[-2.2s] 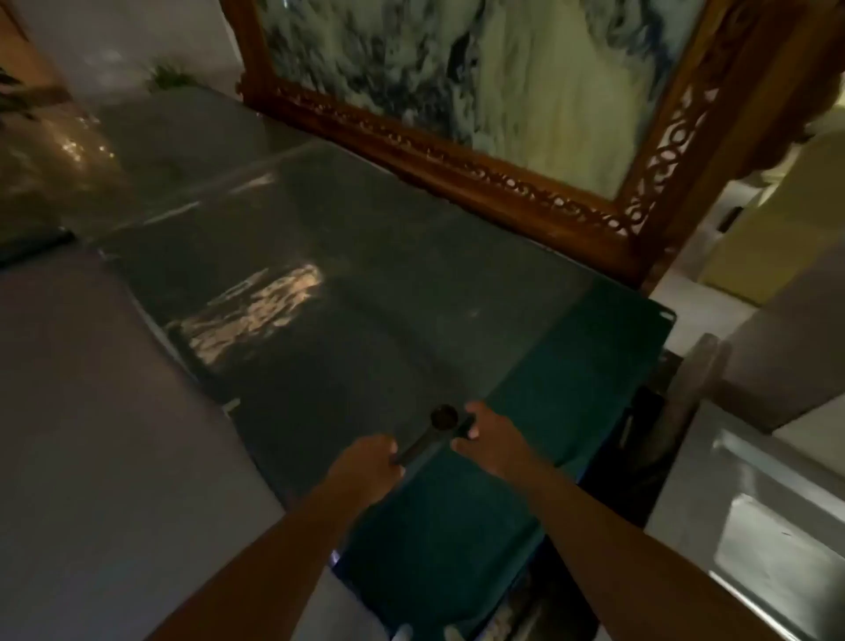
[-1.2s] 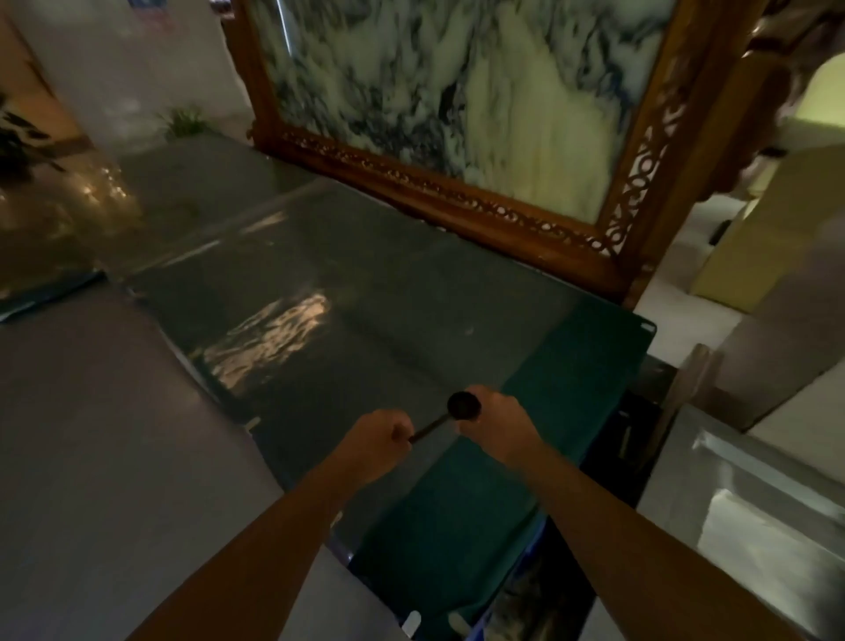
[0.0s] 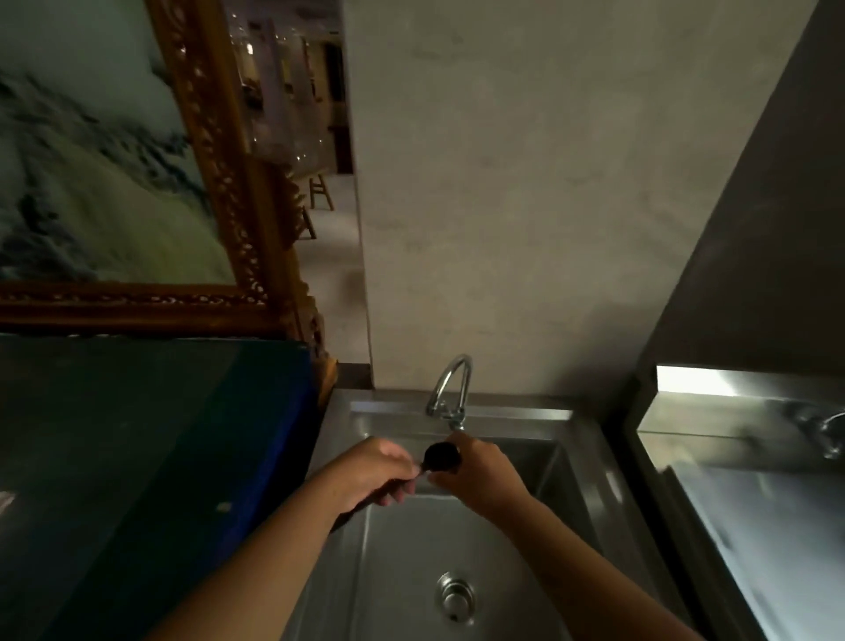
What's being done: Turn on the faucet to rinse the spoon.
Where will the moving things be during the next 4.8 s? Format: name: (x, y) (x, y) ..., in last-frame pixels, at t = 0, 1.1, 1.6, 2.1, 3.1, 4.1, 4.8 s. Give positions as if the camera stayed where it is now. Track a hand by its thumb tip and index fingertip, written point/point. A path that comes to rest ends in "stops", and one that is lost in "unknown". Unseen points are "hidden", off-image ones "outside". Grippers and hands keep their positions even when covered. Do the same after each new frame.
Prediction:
dark long-handled measuring spoon: (407, 477) (408, 467) (411, 459) (414, 459) (420, 470) (424, 458) (419, 440)
chrome faucet handle: (444, 411) (442, 410) (442, 406) (441, 402) (443, 393) stops
left hand: (414, 472)/(416, 473) (408, 458)/(412, 467) (414, 451)/(418, 457) (416, 450)/(420, 457) (424, 434)/(433, 441) (430, 437)/(434, 451) (421, 443)/(419, 456)
right hand: (430, 478)/(441, 454) (436, 409)/(430, 410) unknown

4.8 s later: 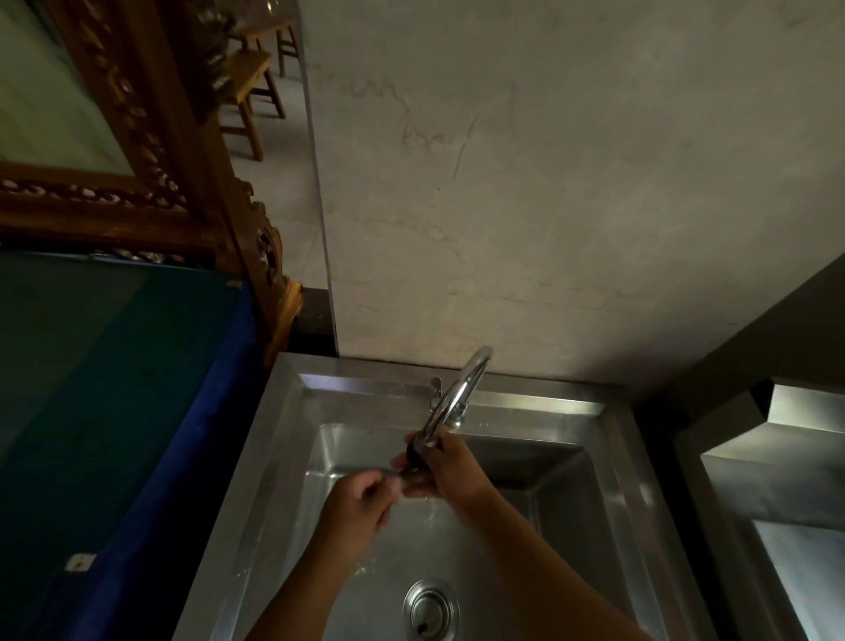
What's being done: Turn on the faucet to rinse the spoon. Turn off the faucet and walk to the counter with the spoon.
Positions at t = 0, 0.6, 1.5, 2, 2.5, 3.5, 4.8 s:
dark long-handled measuring spoon: (395, 477) (394, 506) (402, 492) (408, 488) (401, 491) (451, 563) (489, 619)
chrome faucet handle: (437, 390) (437, 390) (437, 390) (437, 396) (436, 401) (460, 445) (460, 445)
left hand: (397, 481)/(393, 506) (385, 513)/(375, 539) (400, 506)/(399, 525) (399, 497)/(413, 505) (395, 502)/(407, 506) (430, 576)/(437, 594) (480, 620)/(483, 611)
right hand: (415, 441)/(405, 447) (415, 486)/(406, 484) (421, 467)/(407, 457) unknown

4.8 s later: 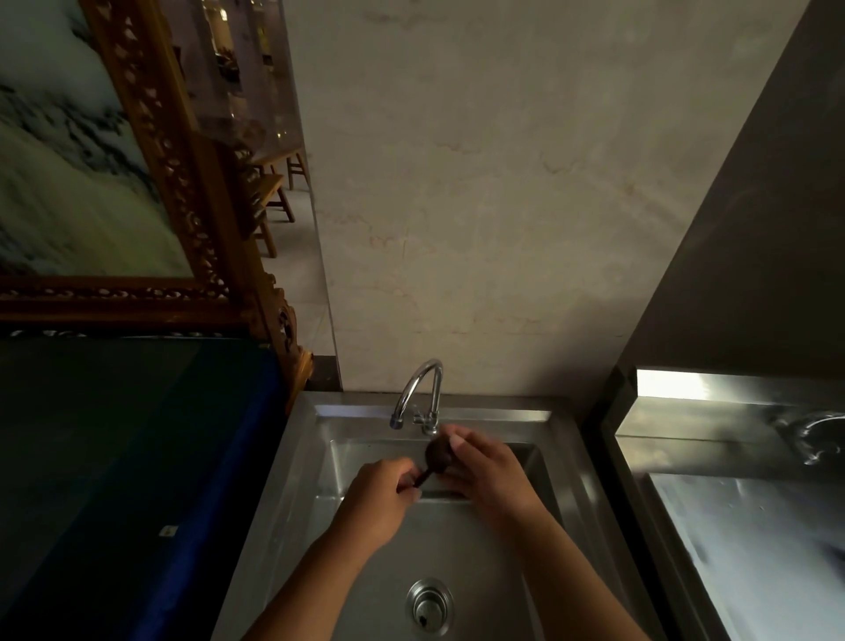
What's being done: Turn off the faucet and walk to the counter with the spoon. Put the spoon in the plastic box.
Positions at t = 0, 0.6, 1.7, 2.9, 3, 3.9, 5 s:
dark long-handled measuring spoon: (421, 478) (407, 479) (263, 570) hidden hidden hidden hidden
left hand: (420, 488)/(422, 484) (400, 472)/(403, 468) (245, 583)/(256, 571) unknown
right hand: (452, 440)/(438, 428) (432, 513)/(436, 492) (314, 561)/(315, 560) unknown

